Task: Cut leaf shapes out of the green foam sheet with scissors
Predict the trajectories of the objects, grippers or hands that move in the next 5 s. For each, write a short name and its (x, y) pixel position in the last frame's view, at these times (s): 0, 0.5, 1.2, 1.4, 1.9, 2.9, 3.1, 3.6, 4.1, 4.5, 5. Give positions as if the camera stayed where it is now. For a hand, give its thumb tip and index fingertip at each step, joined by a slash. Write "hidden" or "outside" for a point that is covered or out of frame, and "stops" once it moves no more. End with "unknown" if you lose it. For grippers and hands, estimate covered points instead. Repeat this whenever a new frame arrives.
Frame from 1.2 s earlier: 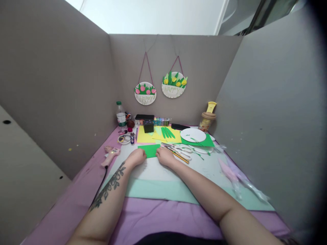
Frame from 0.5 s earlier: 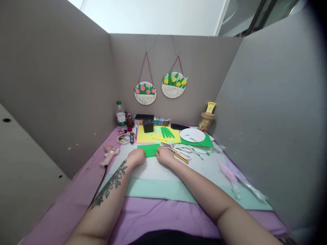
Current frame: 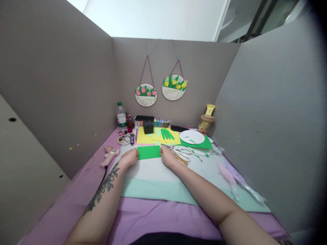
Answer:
left hand: (136, 158)/(138, 156) (136, 154)/(142, 153) (145, 156)/(145, 159) (144, 156)/(144, 158) (143, 156)/(144, 156) (140, 159)/(139, 163) (133, 158)/(135, 161) (139, 156)/(140, 158) (137, 157)/(138, 157) (133, 153)/(136, 154) (143, 158)/(146, 160)
right hand: (162, 154)/(161, 153) (166, 149)/(162, 148) (155, 154)/(154, 155) (155, 153)/(155, 155) (150, 159)/(147, 156) (162, 159)/(163, 161) (166, 158)/(166, 160) (158, 156)/(156, 154) (154, 165)/(155, 156) (164, 158)/(164, 158) (157, 157)/(157, 159)

